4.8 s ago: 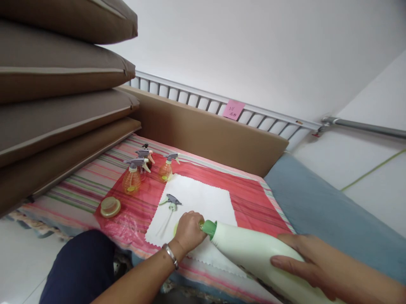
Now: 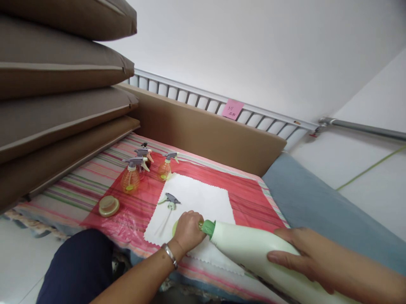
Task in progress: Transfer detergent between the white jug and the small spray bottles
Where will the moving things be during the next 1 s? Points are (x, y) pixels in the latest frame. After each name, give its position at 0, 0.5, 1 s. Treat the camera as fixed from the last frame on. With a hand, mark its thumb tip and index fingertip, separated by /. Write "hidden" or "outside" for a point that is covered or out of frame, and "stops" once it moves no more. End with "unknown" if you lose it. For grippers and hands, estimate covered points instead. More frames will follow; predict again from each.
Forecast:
left hand: (202, 226)/(203, 228) (201, 224)/(202, 227) (199, 220)/(197, 220)
right hand: (267, 252)/(272, 256) (266, 253)/(272, 263) (291, 240)/(304, 273)

